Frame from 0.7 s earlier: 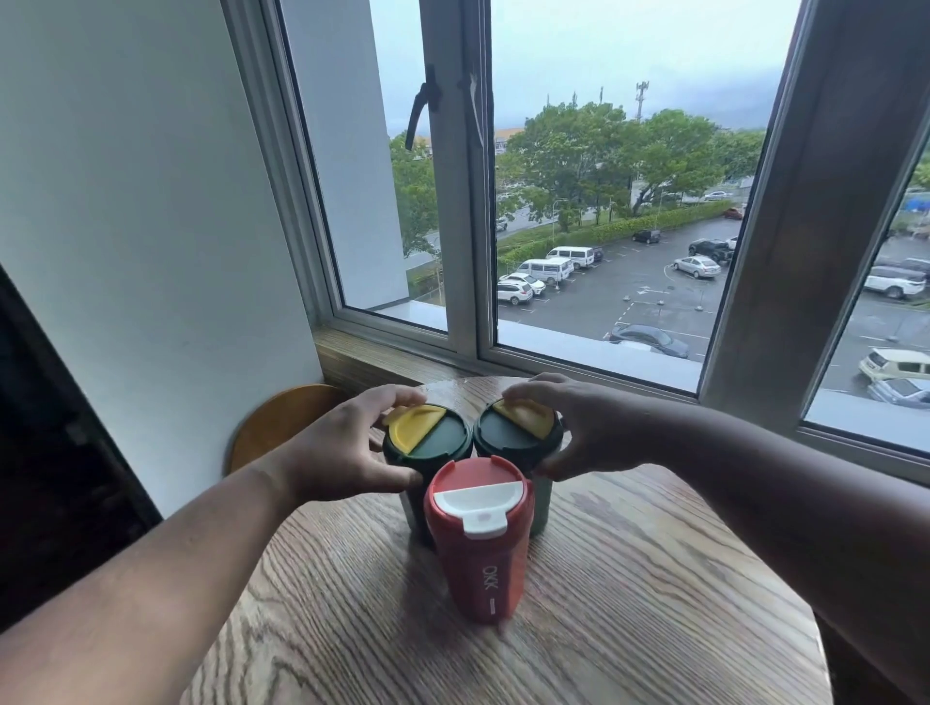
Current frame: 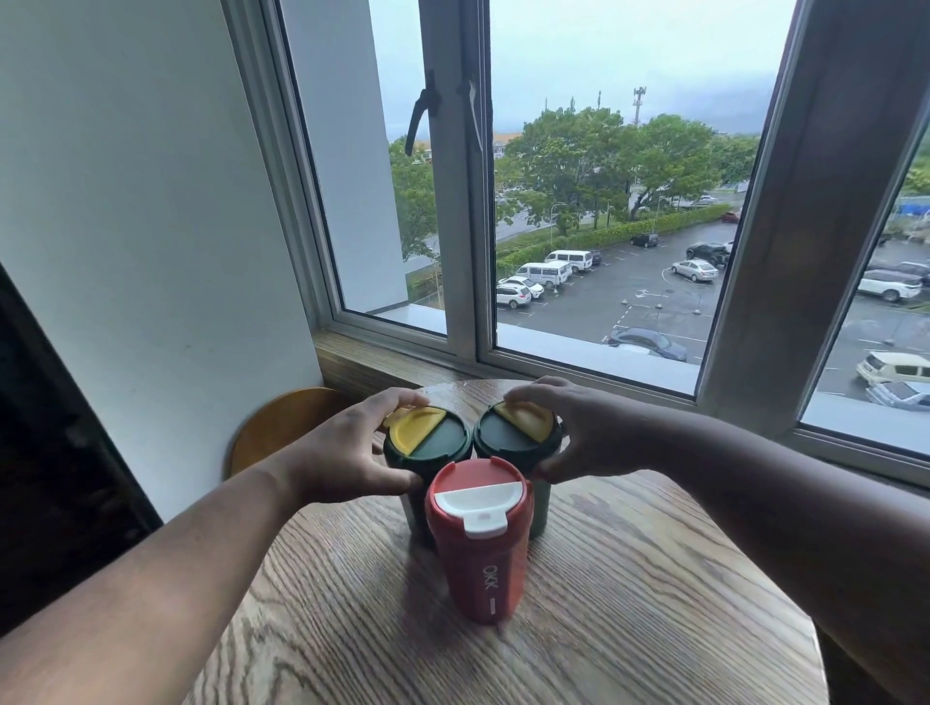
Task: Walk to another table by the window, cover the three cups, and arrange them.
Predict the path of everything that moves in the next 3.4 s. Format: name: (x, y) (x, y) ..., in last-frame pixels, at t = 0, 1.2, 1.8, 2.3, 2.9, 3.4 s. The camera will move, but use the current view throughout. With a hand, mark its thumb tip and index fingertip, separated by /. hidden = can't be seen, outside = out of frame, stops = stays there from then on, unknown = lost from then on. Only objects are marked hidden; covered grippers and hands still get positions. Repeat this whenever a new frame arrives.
left hand: (423, 483)/(435, 401) (474, 556)/(492, 429) (413, 470)/(434, 388) (417, 485)/(422, 395) stops

